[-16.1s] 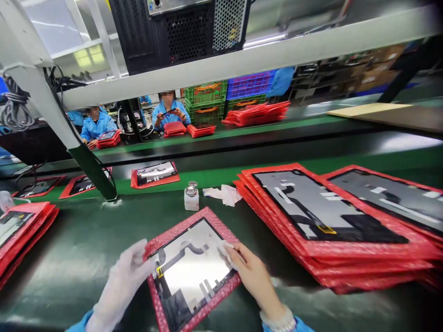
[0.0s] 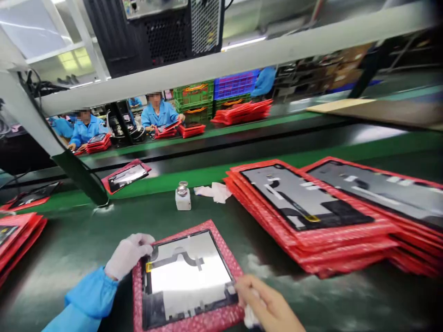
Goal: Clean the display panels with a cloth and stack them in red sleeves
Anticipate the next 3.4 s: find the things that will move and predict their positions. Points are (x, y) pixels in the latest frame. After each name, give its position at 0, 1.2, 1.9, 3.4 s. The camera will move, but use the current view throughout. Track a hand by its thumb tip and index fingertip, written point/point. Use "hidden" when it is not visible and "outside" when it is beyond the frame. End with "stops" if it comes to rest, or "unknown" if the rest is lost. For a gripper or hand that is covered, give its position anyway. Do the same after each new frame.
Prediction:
white wiping cloth: hidden (194, 288) (181, 286) (234, 226)
red bubble-wrap sleeve: (190, 281) (182, 287) stops
left hand: (151, 246)/(149, 244) (164, 295)/(163, 273) (164, 294)/(169, 277) unknown

